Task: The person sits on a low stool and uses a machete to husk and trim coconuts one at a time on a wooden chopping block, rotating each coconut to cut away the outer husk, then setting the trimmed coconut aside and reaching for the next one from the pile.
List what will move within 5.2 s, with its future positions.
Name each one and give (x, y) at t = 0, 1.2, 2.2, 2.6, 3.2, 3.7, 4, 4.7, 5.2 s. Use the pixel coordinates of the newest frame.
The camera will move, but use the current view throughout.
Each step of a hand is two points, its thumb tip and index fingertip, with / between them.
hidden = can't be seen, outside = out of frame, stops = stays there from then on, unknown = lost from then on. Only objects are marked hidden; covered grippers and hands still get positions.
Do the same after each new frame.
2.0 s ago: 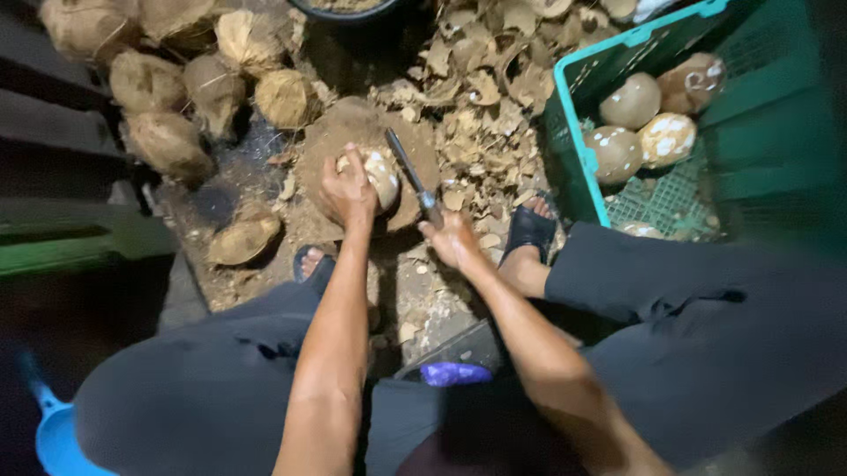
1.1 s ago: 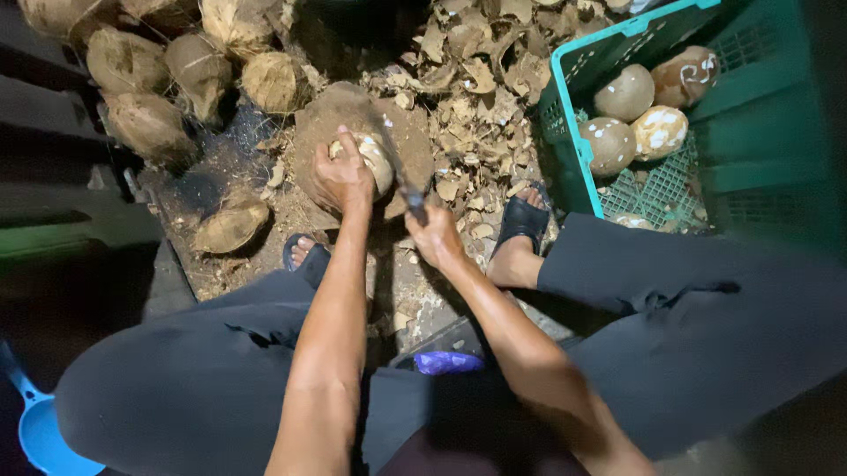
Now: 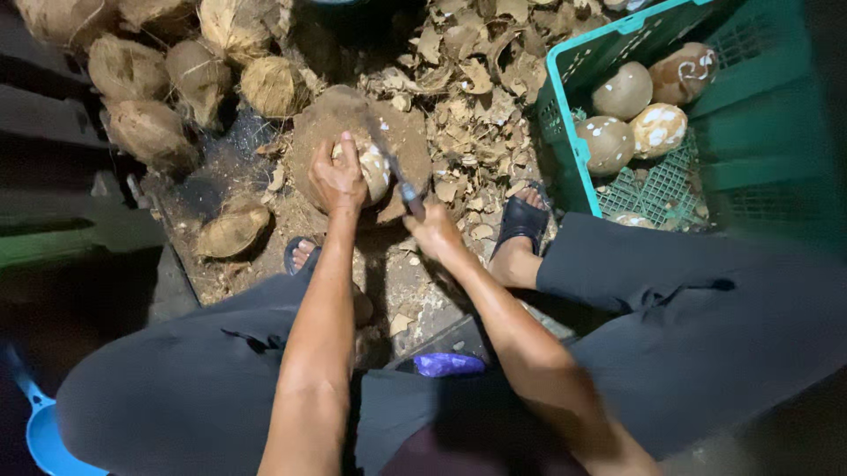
machete with wooden handle: (402, 181) (402, 151) (413, 155) (414, 170) (423, 147) (408, 166) (409, 166) (409, 164) (393, 168)
left hand: (345, 133)/(335, 144) (345, 134)/(339, 143) (348, 138)/(343, 151) (374, 146)/(319, 134) (348, 149)/(318, 142) (365, 149)/(329, 134) (359, 146)/(324, 142) (335, 140)/(335, 143) (336, 143)/(334, 144)
right hand: (409, 221)/(418, 230) (404, 197)/(412, 205) (407, 198)/(414, 209) (411, 215)/(431, 223) (415, 192)/(430, 203) (406, 206)/(425, 216) (407, 207)/(429, 218) (405, 199)/(419, 220) (392, 213)/(405, 230)

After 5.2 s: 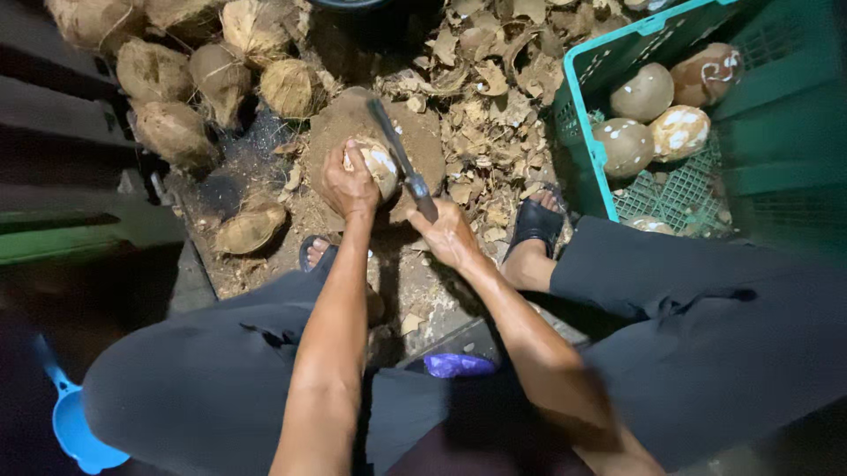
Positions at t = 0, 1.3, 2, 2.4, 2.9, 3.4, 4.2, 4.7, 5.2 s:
machete with wooden handle: (408, 169) (413, 169) (426, 151) (409, 163) (410, 169) (419, 169) (414, 184) (415, 174) (419, 181)
left hand: (351, 143)/(350, 145) (351, 147)/(346, 149) (339, 141)/(335, 156) (350, 142)/(341, 150) (355, 142)/(347, 148) (357, 141)/(349, 146) (356, 137)/(346, 140) (342, 134)/(341, 150) (350, 142)/(338, 153)
right hand: (405, 214)/(418, 230) (414, 211)/(427, 221) (418, 196)/(436, 213) (408, 208)/(426, 226) (413, 217)/(425, 225) (414, 210)/(420, 218) (408, 223)/(422, 233) (417, 211)/(429, 225) (419, 220)/(432, 214)

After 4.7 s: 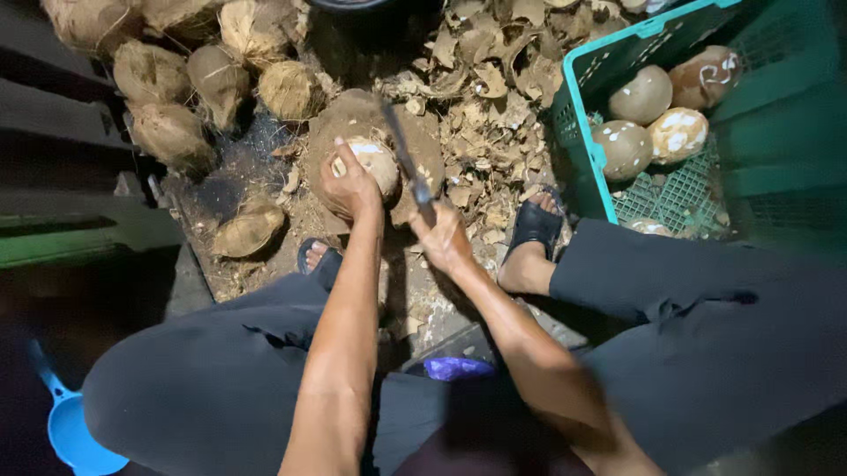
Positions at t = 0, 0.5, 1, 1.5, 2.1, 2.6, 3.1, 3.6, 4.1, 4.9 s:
machete with wooden handle: (414, 176) (418, 183) (430, 151) (421, 172) (435, 164) (436, 148) (418, 177) (420, 168) (414, 162) (411, 166)
left hand: (340, 136)/(340, 152) (348, 145)/(336, 155) (350, 144)/(331, 148) (358, 147)/(344, 144) (370, 149)/(331, 146) (357, 147)/(331, 141) (355, 136)/(343, 139) (346, 136)/(343, 152) stops
right hand: (416, 213)/(428, 227) (418, 222)/(431, 216) (427, 195)/(443, 210) (418, 219)/(430, 230) (428, 208)/(436, 211) (427, 194)/(442, 208) (413, 217)/(434, 229) (413, 207)/(427, 227) stops

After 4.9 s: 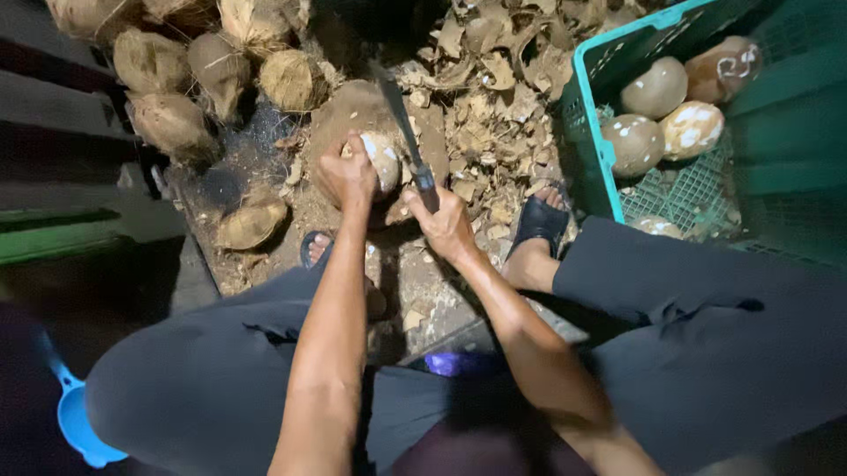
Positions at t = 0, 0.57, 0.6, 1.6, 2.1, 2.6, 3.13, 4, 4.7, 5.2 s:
machete with wooden handle: (416, 159) (405, 169) (404, 171) (420, 165) (435, 164) (429, 161) (428, 164) (412, 166) (431, 157) (425, 162)
right hand: (412, 199)/(425, 217) (407, 206)/(423, 214) (407, 204)/(422, 209) (428, 219)/(441, 230) (426, 197)/(432, 210) (424, 211)/(421, 201) (420, 203)/(431, 214) (416, 208)/(429, 221) (430, 200)/(440, 210) (430, 203)/(438, 205)

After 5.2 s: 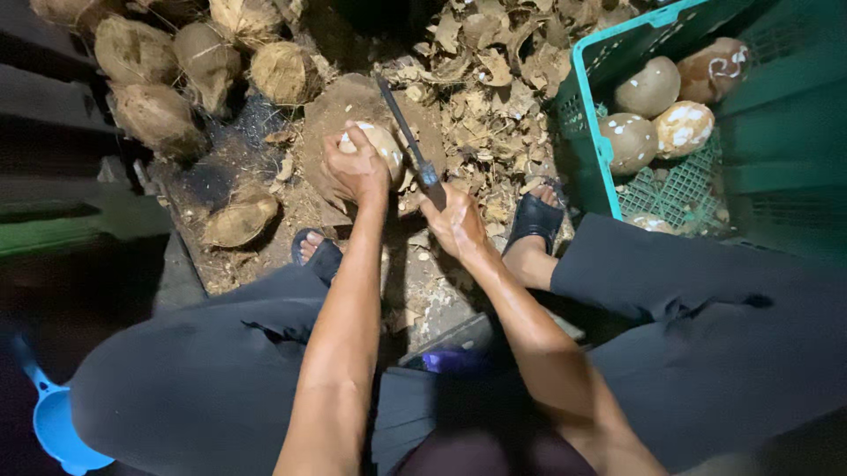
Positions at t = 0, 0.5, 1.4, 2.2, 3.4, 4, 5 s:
left hand: (349, 119)/(348, 138) (355, 121)/(344, 132) (379, 125)/(353, 122) (381, 139)/(344, 145) (349, 122)/(338, 127) (363, 138)/(329, 123) (349, 128)/(345, 136)

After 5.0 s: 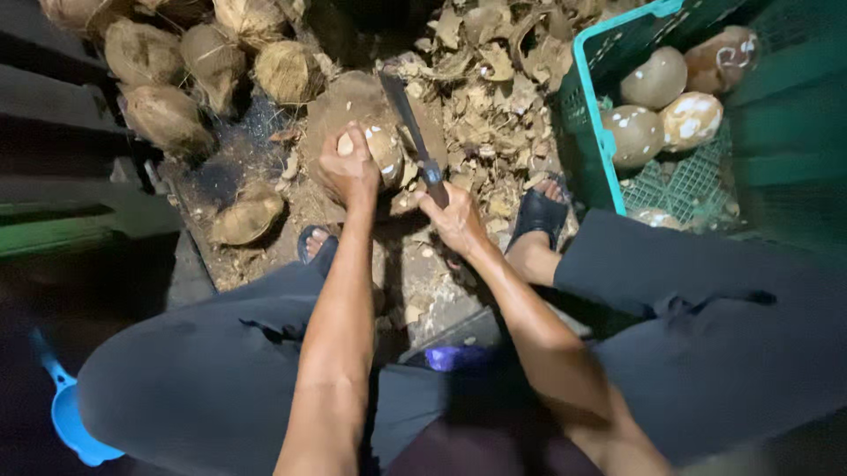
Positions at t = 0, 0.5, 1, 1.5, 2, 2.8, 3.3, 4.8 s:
machete with wooden handle: (423, 156) (400, 176) (414, 165) (411, 167) (427, 168) (412, 158) (425, 145) (404, 167)
left hand: (353, 125)/(349, 133) (353, 126)/(352, 136) (351, 127)/(345, 131) (353, 122)/(349, 126) (335, 129)/(324, 125) (354, 127)/(345, 141) (358, 130)/(347, 144) (346, 121)/(346, 128)
right hand: (423, 200)/(431, 207) (417, 209)/(422, 209) (413, 204)/(429, 210) (413, 206)/(431, 218) (430, 209)/(446, 216) (415, 193)/(427, 205) (422, 188)/(436, 204) (423, 205)/(426, 214)

